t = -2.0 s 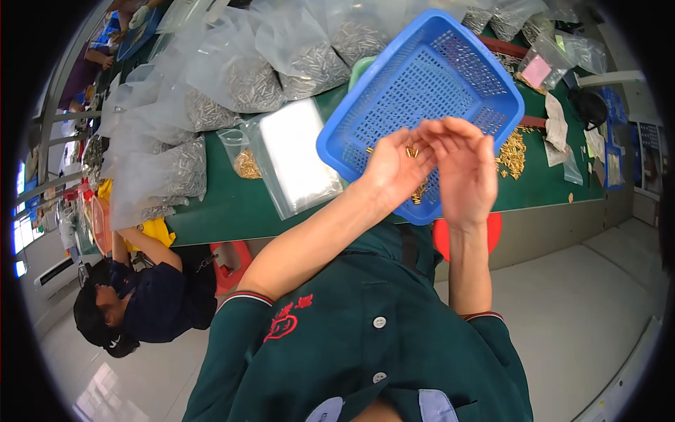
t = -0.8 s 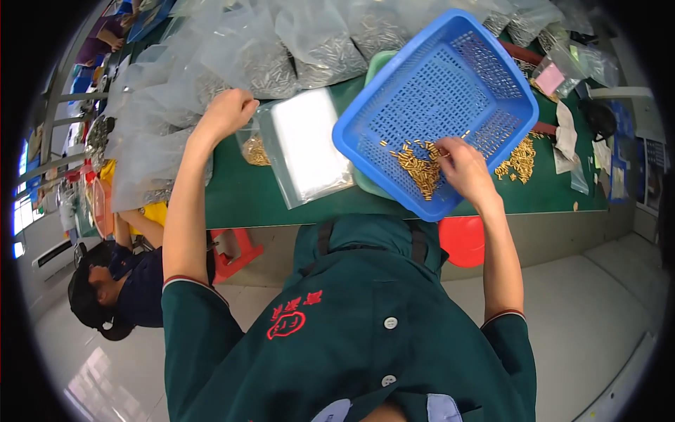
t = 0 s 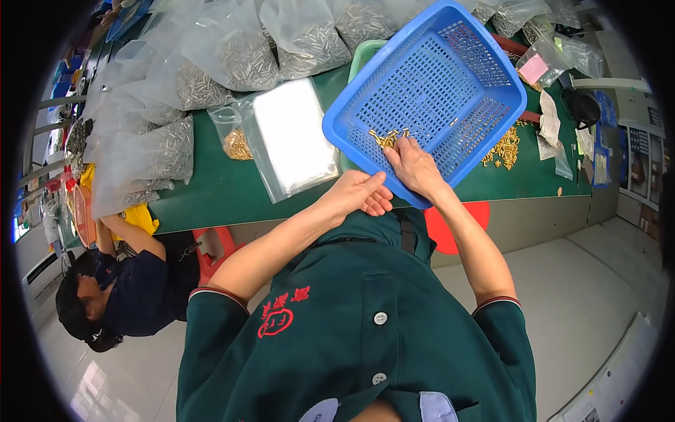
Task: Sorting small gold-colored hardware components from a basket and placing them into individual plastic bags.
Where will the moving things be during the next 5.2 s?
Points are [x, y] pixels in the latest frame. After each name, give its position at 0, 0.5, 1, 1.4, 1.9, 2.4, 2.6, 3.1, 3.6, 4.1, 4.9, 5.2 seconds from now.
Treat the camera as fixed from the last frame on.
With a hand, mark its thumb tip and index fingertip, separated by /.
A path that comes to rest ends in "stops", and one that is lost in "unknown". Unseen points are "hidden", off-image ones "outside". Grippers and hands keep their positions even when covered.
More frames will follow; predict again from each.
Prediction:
handful of gold pins: [399, 141] [433, 131] [457, 136] [477, 142] [434, 144] [432, 151] [432, 153] [426, 150] [428, 152] [432, 154] [442, 147] [437, 146]
small bunch of gold pins: hidden hidden [412, 130] [408, 133] [421, 158] [413, 148] [375, 144] hidden hidden hidden hidden [416, 138]
left hand: [381, 173]/[384, 198] [389, 145]/[398, 176] [406, 103]/[436, 103] [409, 112]/[435, 111] [432, 129]/[452, 132] [418, 128]/[447, 125] [369, 118]/[385, 119] [227, 100]/[226, 108] [221, 118]/[228, 118] [216, 125]/[220, 129] [382, 97]/[414, 103] [408, 111]/[437, 114]
right hand: [385, 152]/[398, 149] [426, 110]/[418, 116] [443, 114]/[423, 119] [473, 116]/[464, 114] [435, 127]/[413, 125] [428, 129]/[414, 124] [432, 134]/[421, 130] [427, 132]/[417, 128] [429, 134]/[418, 131] [432, 136]/[422, 133] [438, 121]/[419, 127] [439, 127]/[421, 131]

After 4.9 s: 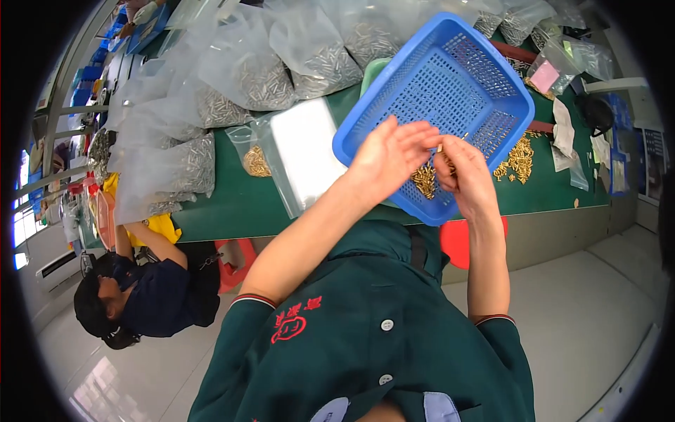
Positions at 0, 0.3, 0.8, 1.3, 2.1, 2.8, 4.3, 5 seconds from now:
small bunch of gold pins: hidden [425, 156] [431, 175] [436, 176] [436, 171] [436, 178] hidden hidden
left hand: [390, 117]/[422, 122] [417, 130]/[445, 131] [435, 144]/[454, 151] [437, 145]/[461, 159] [433, 153]/[458, 153] [434, 140]/[461, 158] [247, 132]/[245, 137] [418, 130]/[448, 134]
right hand: [444, 140]/[427, 147] [446, 146]/[429, 150] [445, 147]/[431, 150] [444, 147]/[437, 151] [447, 152]/[435, 150] [448, 154]/[432, 152] [445, 150]/[435, 148] [440, 142]/[419, 149]

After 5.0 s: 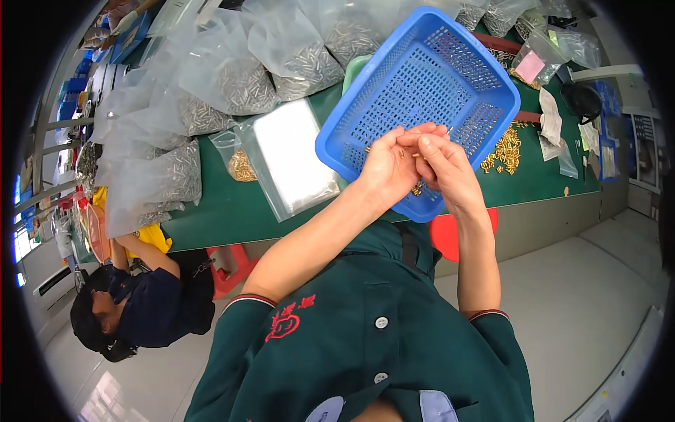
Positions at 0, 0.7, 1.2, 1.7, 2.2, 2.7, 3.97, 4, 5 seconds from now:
handful of gold pins: [439, 164] [447, 167] [461, 161] [454, 154] [450, 154] [449, 158] [453, 163] [453, 164] hidden
small bunch of gold pins: [404, 153] [407, 146] [404, 148] [368, 146] hidden hidden hidden hidden hidden
left hand: [399, 127]/[430, 129] [393, 124]/[425, 125] [390, 124]/[424, 124] [349, 124]/[386, 119] [233, 104]/[245, 114] [237, 133]/[226, 144] [393, 122]/[426, 124] [393, 122]/[426, 124] [398, 127]/[429, 125]
right hand: [422, 138]/[401, 146] [437, 139]/[417, 143] [457, 131]/[436, 135] [454, 129]/[436, 130] [448, 131]/[432, 132] [449, 135]/[433, 137] [446, 138]/[428, 134] [446, 138]/[428, 135] [476, 133]/[454, 128]

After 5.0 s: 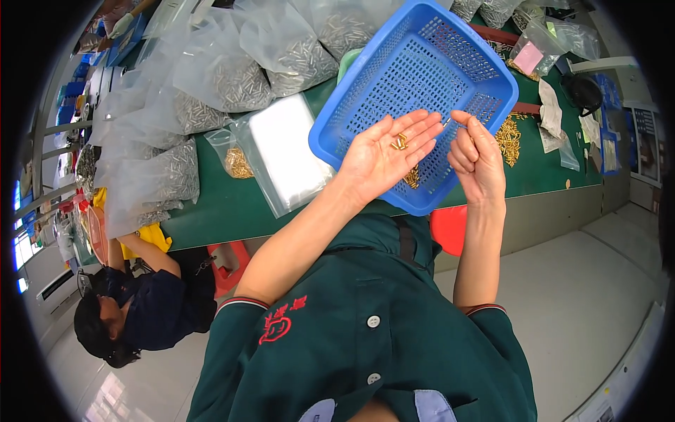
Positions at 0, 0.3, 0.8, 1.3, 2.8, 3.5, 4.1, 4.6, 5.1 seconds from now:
small bunch of gold pins: [399, 142] [397, 144] [277, 122] hidden hidden hidden hidden hidden hidden
small bunch of gold pins: hidden hidden hidden hidden [407, 139] [402, 136] [416, 164] [411, 159] [396, 147]
left hand: [391, 116]/[423, 114] [395, 136]/[419, 115] [270, 110]/[277, 105] [221, 124]/[222, 130] [398, 113]/[430, 111] [401, 122]/[424, 116] [422, 150]/[444, 139] [409, 131]/[440, 131] [389, 116]/[422, 114]
right hand: [472, 121]/[449, 117] [467, 121]/[446, 117] [466, 125]/[449, 121] [454, 122]/[437, 120] [416, 136]/[398, 131] [466, 124]/[449, 118] [431, 127]/[411, 132] [428, 132]/[414, 132] [416, 134]/[392, 139]

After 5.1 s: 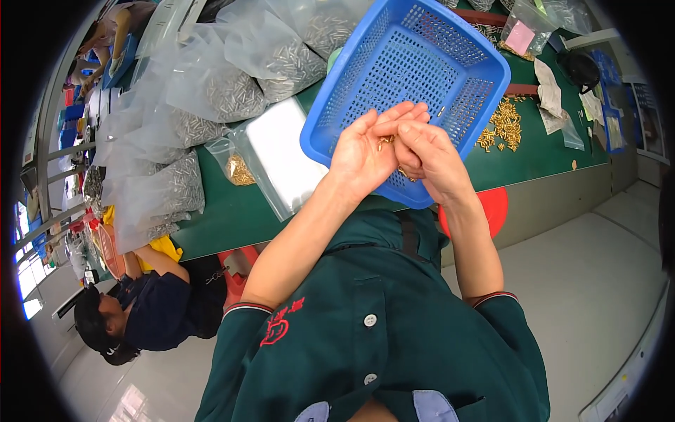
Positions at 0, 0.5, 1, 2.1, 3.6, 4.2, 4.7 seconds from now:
handful of gold pins: hidden [428, 142] hidden [424, 148] hidden hidden [448, 140]
small bunch of gold pins: hidden hidden hidden hidden [388, 134] [387, 137] [357, 138]
left hand: [375, 111]/[409, 105] [379, 125]/[413, 118] [395, 126]/[425, 120] [220, 128]/[223, 136] [380, 113]/[410, 106] [379, 115]/[410, 107] [349, 131]/[375, 101]
right hand: [401, 126]/[378, 134] [428, 114]/[415, 120] [419, 122]/[399, 121] [421, 123]/[414, 124] [406, 130]/[389, 129] [426, 116]/[406, 121] [442, 110]/[425, 106]

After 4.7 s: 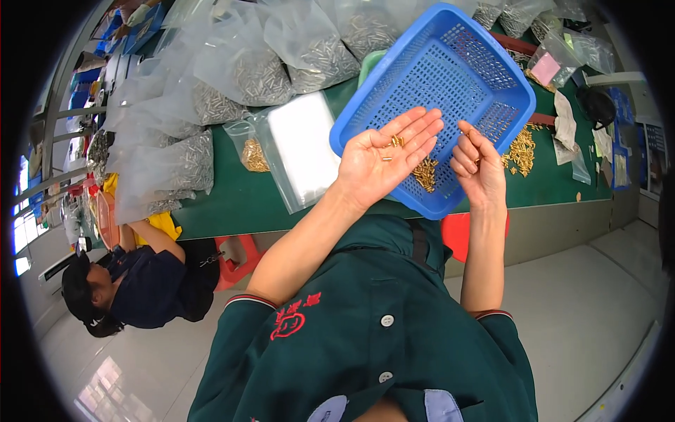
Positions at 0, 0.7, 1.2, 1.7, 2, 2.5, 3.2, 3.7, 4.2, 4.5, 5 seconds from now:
handful of gold pins: [476, 161] [471, 162] [469, 163] [457, 142] [455, 146] [452, 153] hidden hidden hidden hidden hidden
small bunch of gold pins: hidden hidden hidden hidden [428, 147] [429, 154] [429, 152] [435, 154] [424, 150] [410, 144] hidden
left hand: [389, 136]/[416, 112] [250, 106]/[251, 113] [249, 123]/[248, 126] [395, 113]/[424, 119] [422, 122]/[450, 124] [424, 124]/[454, 126] [422, 125]/[451, 128] [428, 127]/[458, 130] [413, 118]/[451, 121] [397, 115]/[430, 116] [241, 96]/[254, 103]
right hand: [475, 133]/[460, 126] [468, 138]/[457, 132] [467, 141]/[456, 135] [461, 130]/[442, 130] [455, 141]/[437, 138] [436, 143]/[426, 143] [464, 141]/[445, 141] [456, 146]/[436, 138] [501, 132]/[485, 124] [486, 128]/[471, 120] [468, 133]/[456, 126]

